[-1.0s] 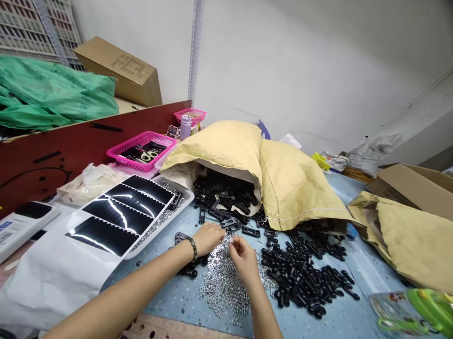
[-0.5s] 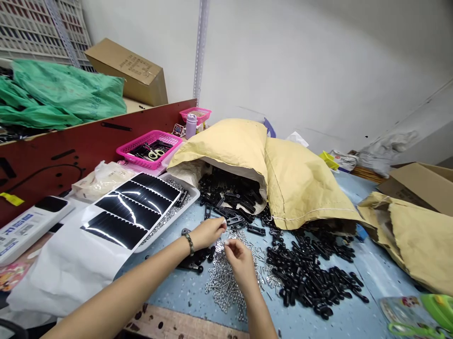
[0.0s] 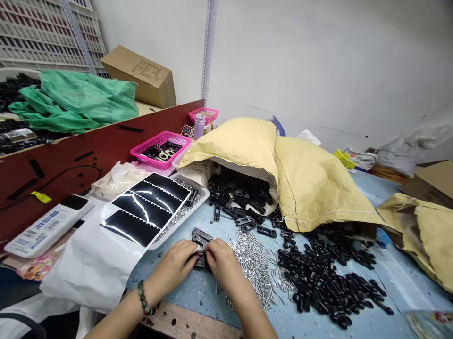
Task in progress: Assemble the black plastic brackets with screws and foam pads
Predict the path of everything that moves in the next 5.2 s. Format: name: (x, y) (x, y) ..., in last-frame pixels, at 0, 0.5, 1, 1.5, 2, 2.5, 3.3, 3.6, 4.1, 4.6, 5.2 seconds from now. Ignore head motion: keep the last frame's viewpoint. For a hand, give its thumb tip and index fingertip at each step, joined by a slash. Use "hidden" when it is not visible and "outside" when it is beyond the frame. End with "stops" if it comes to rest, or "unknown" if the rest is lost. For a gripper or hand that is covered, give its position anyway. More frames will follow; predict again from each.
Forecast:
green electric screwdriver: hidden hidden hidden hidden hidden hidden hidden outside (281, 244) (248, 226) (244, 225)
left hand: (197, 252)/(197, 259) (200, 256)/(201, 263) (205, 261)/(205, 235) (202, 268)/(204, 232) (200, 266)/(204, 234) (200, 264)/(203, 235) (201, 258)/(203, 230) (200, 259)/(203, 231) (200, 261)/(204, 232) stops
right hand: (210, 251)/(204, 253) (208, 250)/(203, 253) (264, 268)/(262, 266) (226, 259)/(222, 258) (208, 263)/(200, 267) (206, 266)/(211, 258) unknown

